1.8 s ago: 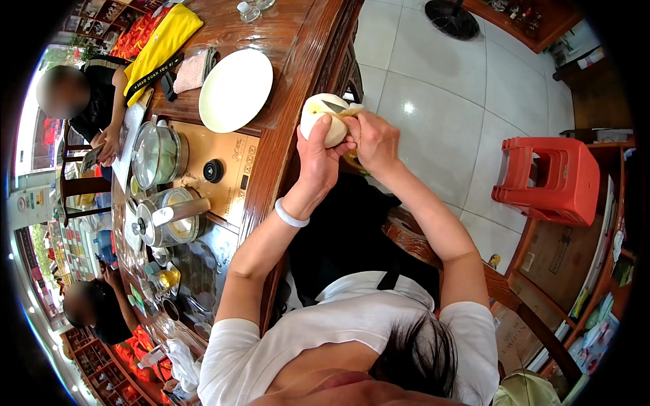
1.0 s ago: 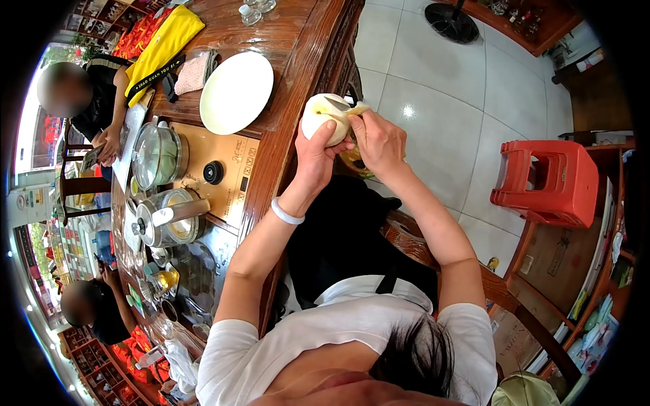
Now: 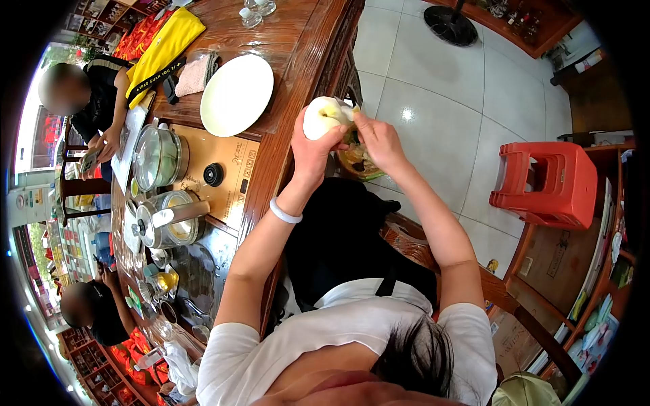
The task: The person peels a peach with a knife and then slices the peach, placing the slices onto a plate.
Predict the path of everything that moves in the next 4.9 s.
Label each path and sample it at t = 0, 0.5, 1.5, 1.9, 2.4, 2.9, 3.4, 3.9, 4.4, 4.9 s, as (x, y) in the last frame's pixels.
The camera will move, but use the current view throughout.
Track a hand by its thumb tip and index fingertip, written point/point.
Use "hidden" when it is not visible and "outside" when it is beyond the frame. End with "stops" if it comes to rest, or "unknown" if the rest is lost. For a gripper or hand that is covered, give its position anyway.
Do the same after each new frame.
left hand: (341, 126)/(324, 107) (356, 139)/(326, 107) (346, 132)/(325, 106) (314, 118)/(334, 108) (327, 129)/(334, 102) (345, 138)/(332, 105) (342, 135)/(327, 103) stops
right hand: (354, 116)/(361, 138) (349, 126)/(351, 125) (367, 105)/(373, 143) (366, 106)/(371, 140) (382, 115)/(398, 115) (391, 126)/(394, 123) (391, 129)/(396, 127) (386, 124)/(398, 122) (369, 131)/(387, 136) (361, 135)/(373, 158)

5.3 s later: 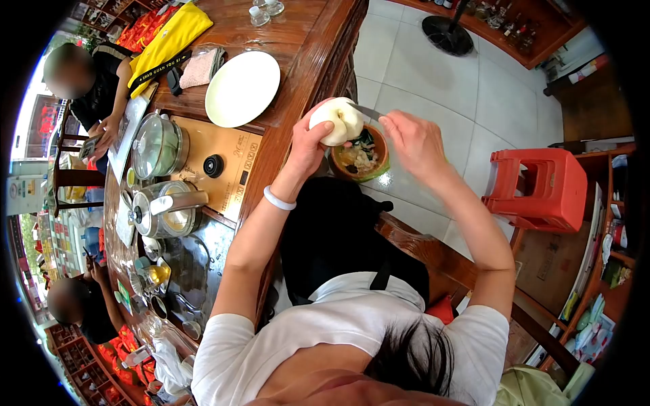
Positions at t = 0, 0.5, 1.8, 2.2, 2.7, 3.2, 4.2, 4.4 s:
left hand: (332, 122)/(334, 100) (334, 124)/(341, 112) (344, 132)/(354, 127) (325, 117)/(342, 111) (299, 99)/(339, 102) (277, 93)/(306, 88) (225, 134)/(228, 116) (226, 133)/(225, 115)
right hand: (384, 122)/(393, 127) (387, 110)/(400, 113) (363, 137)/(398, 129) (367, 114)/(397, 121) (376, 123)/(382, 123) (376, 112)/(376, 110) (269, 152)/(267, 137) (265, 154)/(270, 144)

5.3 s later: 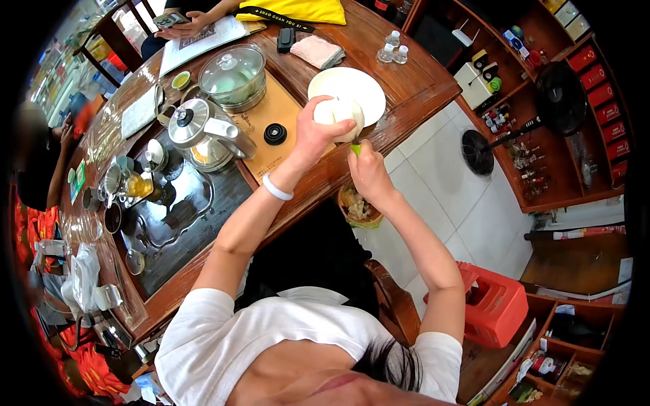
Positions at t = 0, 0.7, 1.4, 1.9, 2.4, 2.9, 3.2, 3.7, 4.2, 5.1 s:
left hand: (351, 122)/(337, 100) (335, 110)/(330, 99) (334, 109)/(331, 105) (333, 107)/(328, 99) (327, 109)/(330, 100) (324, 100)/(320, 94) (311, 90)/(336, 89) (315, 102)/(326, 92) (325, 107)/(327, 91) (334, 113)/(331, 96)
right hand: (350, 151)/(358, 148) (337, 139)/(341, 151) (336, 138)/(338, 147) (335, 134)/(336, 152) (330, 129)/(327, 153) (375, 104)/(385, 126) (352, 130)/(358, 135) (346, 133)/(357, 135) (344, 135)/(357, 139) (340, 134)/(348, 139)

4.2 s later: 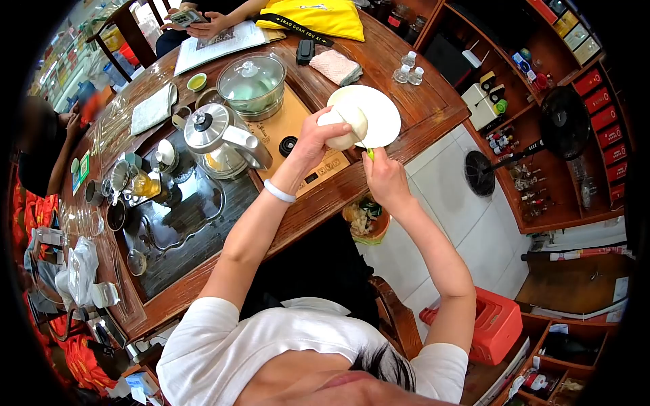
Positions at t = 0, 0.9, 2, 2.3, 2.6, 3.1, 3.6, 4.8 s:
left hand: (349, 127)/(350, 110) (358, 134)/(354, 115) (338, 120)/(349, 104) (341, 118)/(349, 105) (346, 122)/(348, 108) (351, 126)/(343, 109) (342, 118)/(344, 108) (359, 97)/(361, 85)
right hand: (364, 156)/(375, 160) (359, 153)/(366, 159) (384, 149)/(382, 144) (380, 151)/(380, 147) (379, 151)/(381, 148) (361, 146)/(364, 159) (354, 137)/(352, 158) (357, 114)/(355, 136)

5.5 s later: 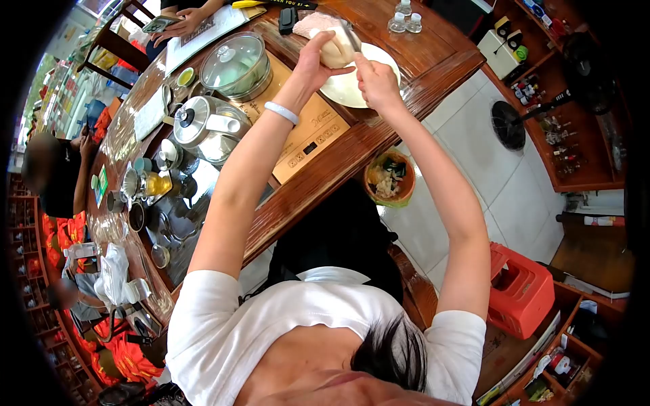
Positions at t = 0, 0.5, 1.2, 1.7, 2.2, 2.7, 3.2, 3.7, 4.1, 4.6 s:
left hand: (329, 33)/(338, 34) (362, 56)/(345, 37) (327, 34)/(343, 37) (340, 49)/(345, 49) (343, 52)/(347, 46) (360, 57)/(346, 42) (354, 59)/(347, 47) (339, 57)/(342, 40) (341, 37)/(329, 30) (311, 40)/(332, 38)
right hand: (354, 56)/(360, 78) (365, 56)/(369, 62) (375, 72)/(374, 74) (371, 82)/(377, 90) (368, 87)/(375, 96) (359, 82)/(370, 88) (349, 75)/(352, 88) (367, 64)/(371, 78) (359, 54)/(361, 61) (371, 76)/(374, 71)

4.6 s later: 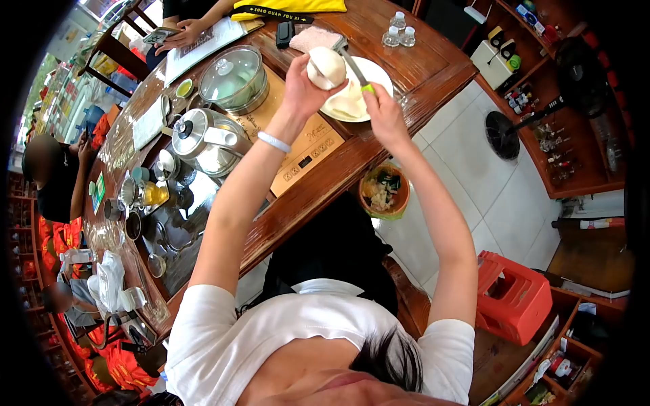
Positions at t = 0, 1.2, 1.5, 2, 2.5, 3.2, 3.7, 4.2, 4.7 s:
left hand: (307, 55)/(328, 53) (353, 81)/(342, 60) (335, 75)/(343, 66) (322, 56)/(347, 59) (343, 71)/(320, 42) (343, 71)/(329, 53) (346, 78)/(339, 55) (296, 50)/(309, 46) (318, 66)/(341, 69)
right hand: (365, 91)/(368, 86) (351, 108)/(359, 114) (340, 106)/(343, 117) (336, 88)/(341, 102) (360, 90)/(365, 104) (363, 102)/(368, 114) (356, 106)/(356, 117) (370, 98)/(370, 107) (360, 109)/(363, 117)

